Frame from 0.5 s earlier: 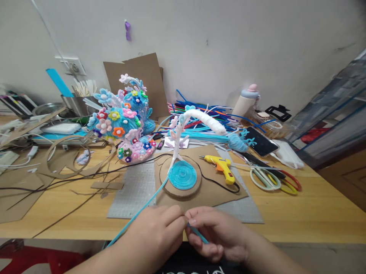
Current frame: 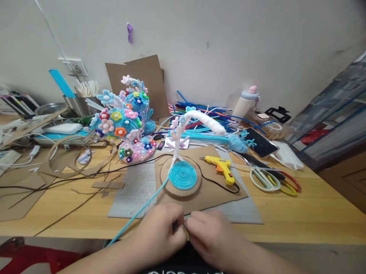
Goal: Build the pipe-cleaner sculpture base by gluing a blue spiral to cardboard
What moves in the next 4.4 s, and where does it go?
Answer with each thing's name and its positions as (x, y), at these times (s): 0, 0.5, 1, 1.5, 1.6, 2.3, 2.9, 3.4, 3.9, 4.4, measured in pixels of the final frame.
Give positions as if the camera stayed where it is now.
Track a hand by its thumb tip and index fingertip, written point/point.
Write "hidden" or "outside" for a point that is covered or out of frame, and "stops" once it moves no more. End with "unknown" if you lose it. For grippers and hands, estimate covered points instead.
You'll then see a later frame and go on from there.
left hand: (177, 230)/(178, 232) (178, 226)/(180, 232) (181, 233)/(182, 238) (179, 234)/(184, 235) (179, 234)/(182, 237) (190, 230)/(183, 240) (194, 229)/(185, 237) (194, 229)/(184, 239) (195, 225)/(184, 235) (194, 226)/(182, 235)
right hand: (187, 234)/(193, 239) (191, 225)/(190, 230) (192, 239)/(201, 246) (195, 229)/(195, 237) (194, 229)/(194, 236) (192, 231)/(192, 235) (193, 230)/(198, 236) (196, 232)/(197, 229) (191, 225)/(194, 233) (193, 231)/(200, 240)

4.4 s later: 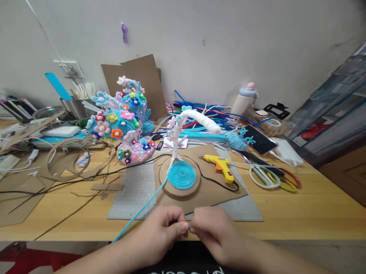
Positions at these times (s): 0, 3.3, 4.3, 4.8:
yellow hot glue gun: (221, 165) (221, 165) (213, 160) (223, 148)
long blue pipe cleaner strand: (137, 215) hidden (178, 215) (177, 209)
left hand: (193, 226)/(182, 236) (162, 172)/(167, 172) (164, 189)/(170, 191) (165, 189)/(170, 188)

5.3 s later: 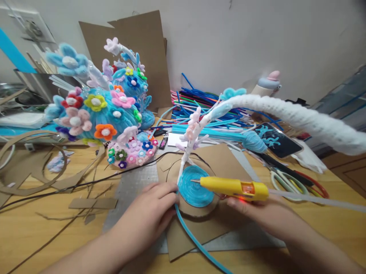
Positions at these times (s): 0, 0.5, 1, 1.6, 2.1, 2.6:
yellow hot glue gun: (236, 190) (201, 197) (194, 198) (194, 200) (195, 201) (196, 202)
right hand: (224, 199)/(220, 195) (204, 204)/(206, 207) (202, 202)/(206, 206) (203, 205)/(205, 205) (205, 207)/(199, 200) (204, 207)/(203, 204)

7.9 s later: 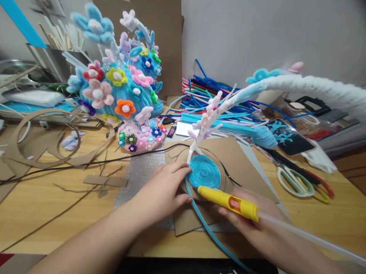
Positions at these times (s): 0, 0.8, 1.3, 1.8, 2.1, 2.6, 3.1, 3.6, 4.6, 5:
yellow hot glue gun: (230, 202) (246, 205) (232, 201) (240, 201) (248, 201) (258, 197) (245, 201) (252, 198) (261, 189) (256, 174)
long blue pipe cleaner strand: (208, 230) (211, 233) stops
right hand: (221, 207)/(224, 209) (240, 212)/(241, 213) (223, 205)/(231, 211) (231, 206)/(230, 208) (239, 205)/(234, 204) (251, 204)/(246, 200) (239, 205)/(237, 205) (245, 203)/(237, 199) (253, 192)/(247, 191) (249, 176)/(246, 178)

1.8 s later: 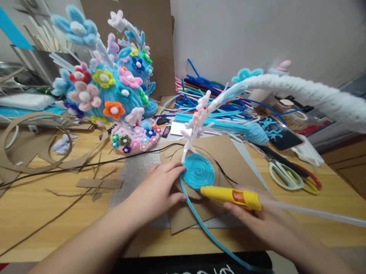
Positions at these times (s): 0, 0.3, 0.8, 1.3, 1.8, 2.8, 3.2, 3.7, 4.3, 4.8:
yellow hot glue gun: (232, 197) (240, 196) (249, 192) (237, 196) (243, 194) (253, 185) (248, 171) (242, 167) (249, 179) (251, 191)
right hand: (224, 202)/(224, 204) (232, 201)/(227, 200) (243, 199)/(239, 196) (231, 201)/(230, 201) (237, 198)/(230, 195) (245, 188)/(240, 187) (241, 173)/(239, 174) (235, 170)/(232, 172) (242, 183)/(236, 180) (244, 197)/(240, 196)

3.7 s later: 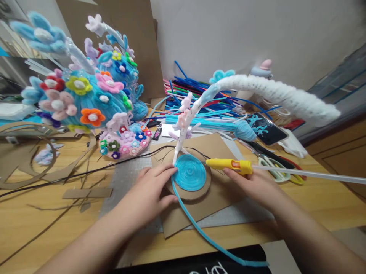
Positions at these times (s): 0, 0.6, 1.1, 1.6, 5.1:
yellow hot glue gun: (231, 165) (238, 176) (240, 188) (238, 196) (220, 207)
long blue pipe cleaner strand: (201, 232) (201, 233) (202, 233) (201, 234) (207, 238)
right hand: (224, 169)/(223, 170) (231, 181)/(227, 179) (233, 195)/(230, 193) (230, 200)/(235, 208) (211, 214)/(215, 214)

